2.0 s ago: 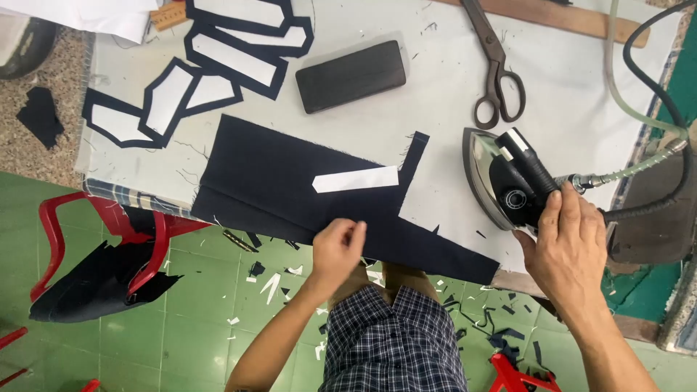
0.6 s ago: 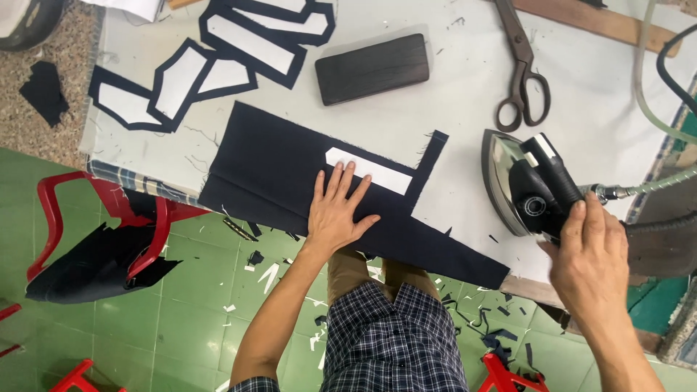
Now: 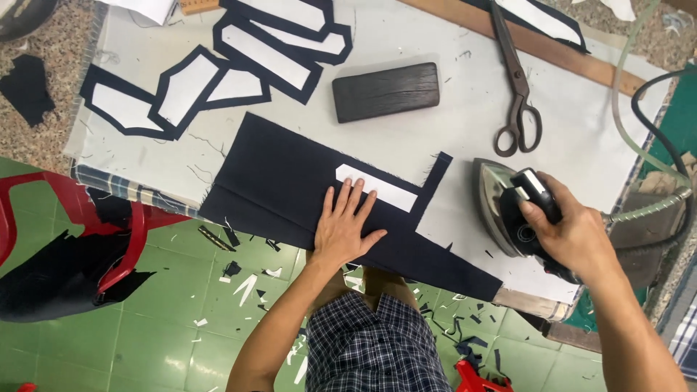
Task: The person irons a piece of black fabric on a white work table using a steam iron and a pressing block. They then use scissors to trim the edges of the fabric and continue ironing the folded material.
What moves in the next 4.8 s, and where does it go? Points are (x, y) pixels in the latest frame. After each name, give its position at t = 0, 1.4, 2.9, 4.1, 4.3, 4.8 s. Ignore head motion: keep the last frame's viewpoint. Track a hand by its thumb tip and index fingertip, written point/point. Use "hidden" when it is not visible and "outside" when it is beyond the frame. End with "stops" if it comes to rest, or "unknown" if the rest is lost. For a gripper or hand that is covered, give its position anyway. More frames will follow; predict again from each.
steam iron with black handle: (525, 212) (386, 181) (381, 190) (378, 197) stops
dark rectangular pressing block: (386, 91) (400, 95) (209, 152) stops
left hand: (386, 231)/(375, 189) (391, 128)/(409, 75) (234, 166)/(209, 143) stops
right hand: (525, 205)/(539, 176) (353, 192)/(369, 173) (352, 185)/(378, 173) (349, 187)/(373, 173) (346, 195)/(373, 174) (369, 191)/(378, 172)

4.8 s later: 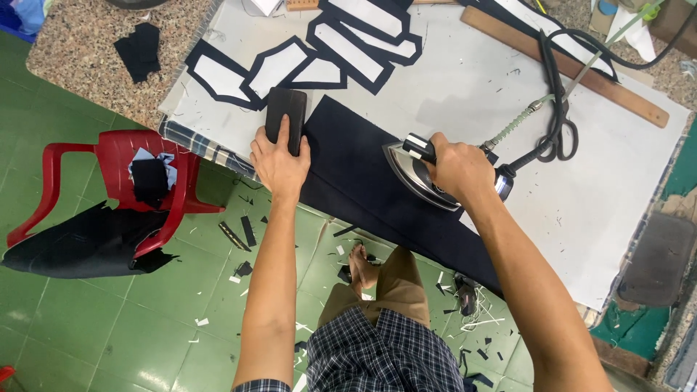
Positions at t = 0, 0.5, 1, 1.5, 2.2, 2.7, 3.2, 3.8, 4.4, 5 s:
steam iron with black handle: (438, 174) (437, 175) (437, 175) (438, 175) (442, 175) (444, 174) (442, 174) (412, 157) (421, 165) (411, 161)
dark rectangular pressing block: (284, 122) (285, 123) (285, 122) (285, 121) (285, 123) (336, 186) (483, 240) (499, 216) (492, 211) (494, 212)
left hand: (303, 137)/(286, 117) (303, 136)/(286, 118) (302, 137)/(286, 119) (303, 136)/(286, 118) (303, 136)/(286, 117) (353, 203)/(335, 186) (486, 262)/(491, 244) (495, 229)/(528, 215) (516, 235)/(523, 208) (511, 234)/(524, 206)
right hand: (428, 169)/(437, 153) (432, 171)/(440, 154) (434, 172)/(440, 156) (435, 171)/(440, 156) (423, 172)/(435, 153) (418, 161)/(424, 141) (419, 161)/(429, 141) (388, 143)/(391, 118) (396, 153)/(414, 146) (390, 149)/(409, 138)

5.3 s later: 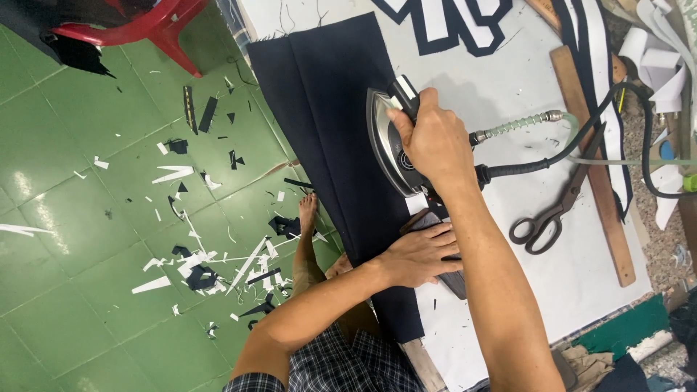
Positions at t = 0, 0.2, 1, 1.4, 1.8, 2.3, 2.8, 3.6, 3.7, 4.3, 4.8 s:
steam iron with black handle: (405, 143) (405, 143) (406, 144) (405, 145) (408, 145) (406, 138) (409, 133) (430, 180) (430, 184) (429, 190) (424, 191)
dark rectangular pressing block: (438, 254) (438, 254) (440, 253) (424, 262) (304, 163) (299, 14) (299, 3) outside stops
left hand: (437, 282)/(469, 265) (437, 283)/(471, 265) (438, 281)/(472, 265) (419, 271)/(447, 268) (309, 197)/(301, 148) (319, 41)/outside (337, 52)/outside (336, 50)/outside (336, 49)/outside (335, 39)/outside (332, 34)/outside
right hand: (392, 111)/(419, 115) (393, 108)/(419, 114) (394, 107)/(421, 118) (393, 107)/(419, 114) (393, 113)/(417, 99) (393, 112)/(423, 118) (394, 101)/(423, 108) (414, 155)/(437, 163) (415, 161)/(439, 168) (416, 163)/(441, 177) (416, 169)/(445, 177)

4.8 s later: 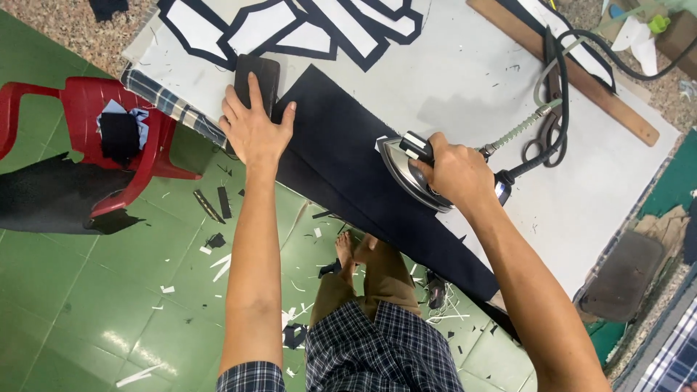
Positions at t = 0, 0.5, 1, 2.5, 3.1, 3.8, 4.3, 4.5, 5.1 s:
right hand: (415, 161)/(441, 154) (431, 172)/(441, 159) (437, 170)/(443, 156) (428, 169)/(442, 158) stops

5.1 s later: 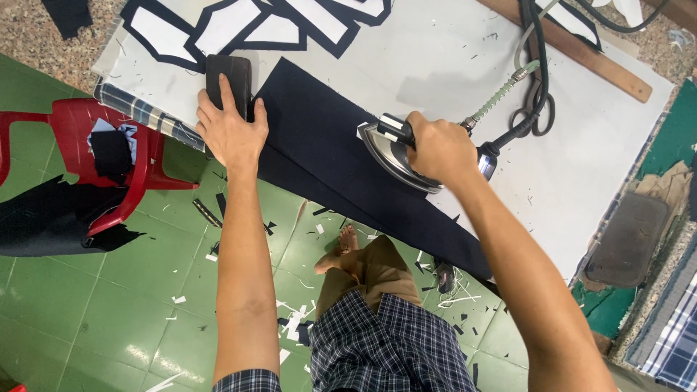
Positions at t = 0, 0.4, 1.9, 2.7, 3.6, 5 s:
dark rectangular pressing block: (229, 90) (229, 90) (230, 93) (445, 251) (452, 226) (481, 231)
left hand: (260, 101)/(222, 77) (260, 100)/(221, 76) (257, 102)/(224, 78) (459, 264)/(443, 241) (469, 231)/(455, 211) (503, 244)/(507, 219)
right hand: (411, 153)/(417, 134) (397, 155)/(407, 137) (394, 145)/(413, 140) (398, 143)/(404, 126) (398, 145)/(408, 131) (404, 141)/(395, 123)

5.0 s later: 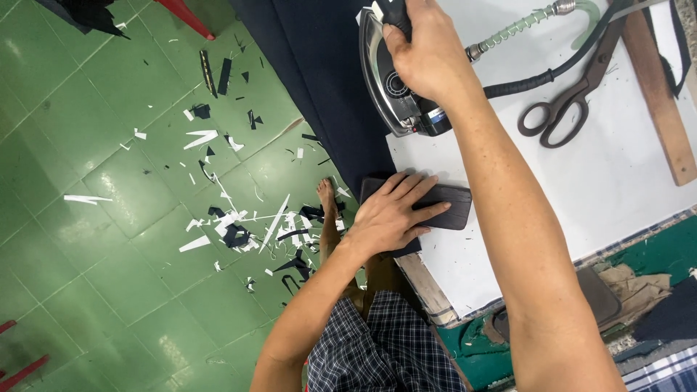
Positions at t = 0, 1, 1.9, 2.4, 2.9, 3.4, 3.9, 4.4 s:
steam iron with black handle: (407, 72) (397, 70) outside outside outside outside outside outside
dark rectangular pressing block: (417, 204) (392, 198) outside outside outside outside outside outside
left hand: (429, 230)/(449, 205) (400, 224)/(416, 204) outside outside outside outside outside outside
right hand: (388, 26)/(393, 3) (381, 21)/(410, 29) outside outside outside outside outside outside

